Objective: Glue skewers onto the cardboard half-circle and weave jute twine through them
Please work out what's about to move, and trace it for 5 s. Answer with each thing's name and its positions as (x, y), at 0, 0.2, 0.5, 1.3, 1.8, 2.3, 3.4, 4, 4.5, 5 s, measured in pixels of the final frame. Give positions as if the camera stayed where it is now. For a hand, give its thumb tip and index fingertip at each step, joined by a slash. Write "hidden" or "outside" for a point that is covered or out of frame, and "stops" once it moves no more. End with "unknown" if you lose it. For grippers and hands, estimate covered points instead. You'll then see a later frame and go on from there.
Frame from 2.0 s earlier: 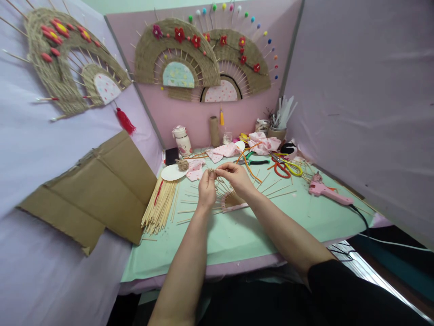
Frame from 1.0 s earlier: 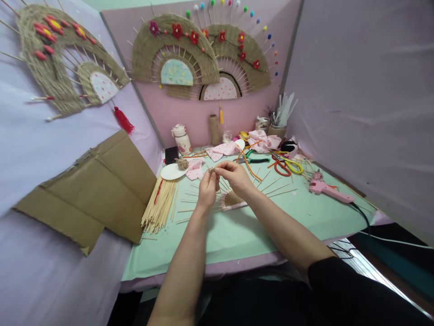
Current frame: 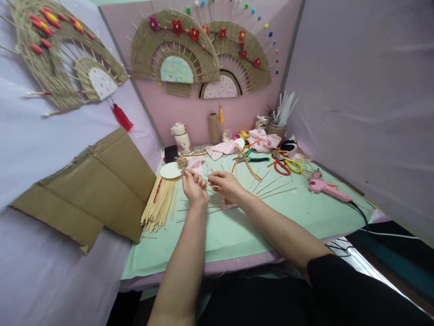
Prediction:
looped bundle of jute twine: (193, 177) (200, 179) (206, 183) (203, 182) (204, 183) (203, 183) (207, 169) (196, 171) stops
left hand: (185, 166)/(192, 174) (194, 170)/(200, 176) (202, 173)/(205, 177) (197, 171)/(200, 175) (194, 173)/(198, 177) (194, 172)/(197, 177) (209, 164)/(212, 172) (198, 167)/(202, 170) stops
right hand: (207, 176)/(209, 178) (210, 176)/(208, 175) (209, 181)/(208, 177) (213, 180)/(211, 180) (213, 185)/(210, 187) (213, 184)/(215, 180) (210, 162)/(211, 166) (198, 167)/(201, 169) (196, 167)/(198, 168) (197, 166)/(198, 168)

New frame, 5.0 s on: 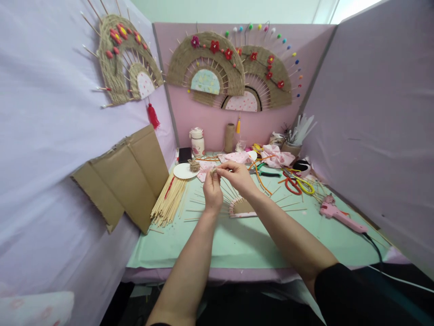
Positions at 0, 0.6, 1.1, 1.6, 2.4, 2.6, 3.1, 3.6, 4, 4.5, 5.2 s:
looped bundle of jute twine: (214, 172) (185, 179) (182, 181) (190, 178) (211, 185) (213, 184) (219, 190) (218, 190) (218, 189) (218, 188) (216, 181)
small ball of jute twine: (194, 166) (194, 166) (194, 158) (208, 154) (222, 150) stops
left hand: (216, 170)/(217, 175) (177, 171)/(186, 179) (178, 175)/(185, 181) (186, 173)/(192, 178) (203, 170)/(207, 175) (205, 169)/(209, 176) (212, 181)/(215, 183) (211, 180)/(214, 182) (210, 176)/(212, 181) (211, 174)/(214, 179) (215, 171)/(217, 179)
right hand: (216, 170)/(216, 171) (201, 169)/(202, 173) (189, 160)/(195, 161) (221, 114)/(220, 118) (226, 181)/(226, 195) (227, 179)/(226, 187) (226, 182)/(224, 183) (224, 191)/(223, 192) (227, 192)/(225, 191) (228, 192)/(228, 194) (237, 185)/(235, 187)

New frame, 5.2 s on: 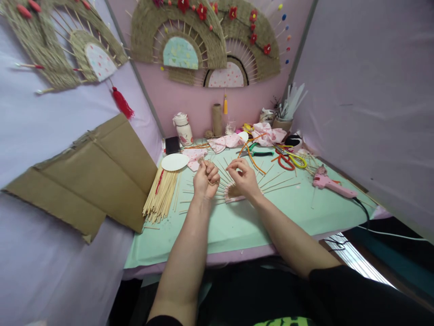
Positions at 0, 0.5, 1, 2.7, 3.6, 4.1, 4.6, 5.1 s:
looped bundle of jute twine: (206, 169) (224, 168) (228, 166) (210, 163) (205, 160) (200, 166) (216, 176) (219, 178)
left hand: (204, 159)/(206, 167) (226, 161)/(225, 171) (231, 164)/(228, 172) (211, 154)/(215, 165) (204, 153)/(209, 163) (193, 155)/(200, 163) (210, 168)/(213, 171) (220, 170)/(221, 172)
right hand: (228, 170)/(226, 172) (231, 166)/(228, 168) (234, 163)/(233, 164) (258, 139)/(252, 135) (220, 159)/(215, 159) (213, 168)/(214, 181) (220, 173)/(216, 170) (222, 179)/(218, 182)

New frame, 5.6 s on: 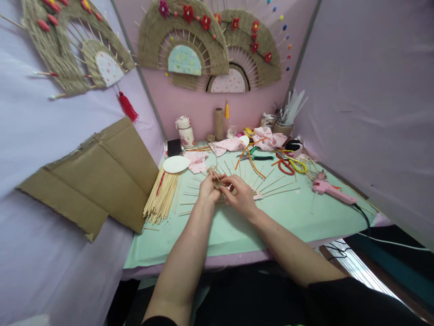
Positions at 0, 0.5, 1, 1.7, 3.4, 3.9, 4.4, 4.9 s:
looped bundle of jute twine: (217, 181) (218, 181) (215, 180) (224, 170) (226, 168) (224, 168) (224, 167) (185, 166)
left hand: (212, 169)/(215, 174) (212, 172)/(215, 173) (211, 166)/(211, 171) (228, 165)/(226, 176) (230, 166)/(228, 175) (225, 164)/(226, 172) (228, 165)/(226, 172) (182, 158)/(188, 167)
right hand: (222, 185)/(220, 185) (223, 184)/(220, 186) (229, 182)/(224, 182) (228, 167)/(223, 166) (231, 165)/(232, 168) (229, 165)/(230, 170) (229, 163)/(229, 167) (229, 163)/(227, 168)

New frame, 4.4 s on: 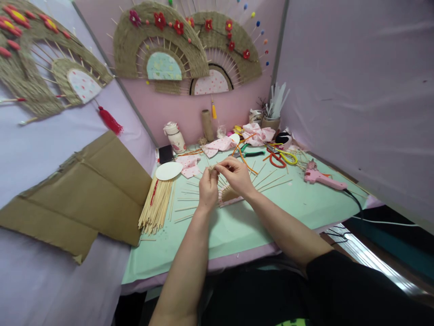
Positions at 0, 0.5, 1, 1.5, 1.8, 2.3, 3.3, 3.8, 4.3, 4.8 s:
looped bundle of jute twine: (212, 170) (173, 174) (170, 173) (168, 174) (165, 177) (164, 178) (167, 179) (193, 168) (212, 172) (222, 175)
red and yellow handled scissors: (279, 157) (279, 157) (279, 156) (290, 156) (278, 187) (211, 209) (206, 208) (266, 155) (273, 156) (283, 157)
left hand: (216, 168)/(215, 174) (168, 166)/(177, 174) (168, 167)/(177, 175) (165, 169)/(174, 175) (160, 171)/(170, 178) (161, 173)/(169, 178) (162, 173)/(171, 179) (193, 162)/(198, 172) (216, 167)/(217, 177) (223, 170)/(225, 181)
right hand: (216, 165)/(217, 170) (217, 166)/(216, 170) (277, 158)/(280, 154) (285, 154)/(289, 152) (274, 200)/(272, 194) (208, 203)/(212, 213) (201, 199)/(207, 212) (261, 158)/(266, 160) unknown

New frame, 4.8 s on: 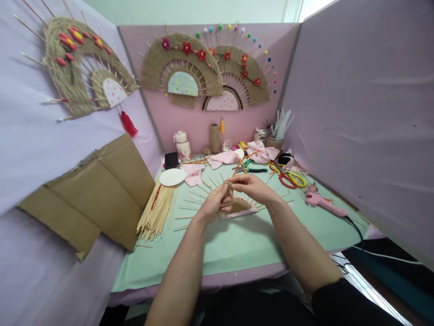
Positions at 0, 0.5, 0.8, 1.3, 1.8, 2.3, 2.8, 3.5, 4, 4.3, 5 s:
looped bundle of jute twine: (228, 187) (229, 192) (229, 193) (230, 187) (229, 186) (229, 186) (228, 186) (235, 182) (227, 203) stops
left hand: (230, 183)/(230, 194) (233, 188)/(234, 199) (231, 187)/(233, 199) (231, 187)/(233, 190) (229, 184)/(231, 191) (232, 185)/(233, 191) (230, 186)/(233, 190) (214, 176)/(219, 179) (227, 184)/(232, 191) (229, 187)/(230, 191) (227, 183)/(226, 189)
right hand: (231, 187)/(225, 184) (232, 189)/(228, 188) (231, 188)/(231, 190) (230, 182)/(232, 185) (232, 185)/(228, 180) (231, 184)/(226, 181) (231, 180)/(229, 181) (238, 170)/(236, 171) (225, 186)/(225, 188) (225, 187)/(224, 188) (225, 178)/(221, 180)

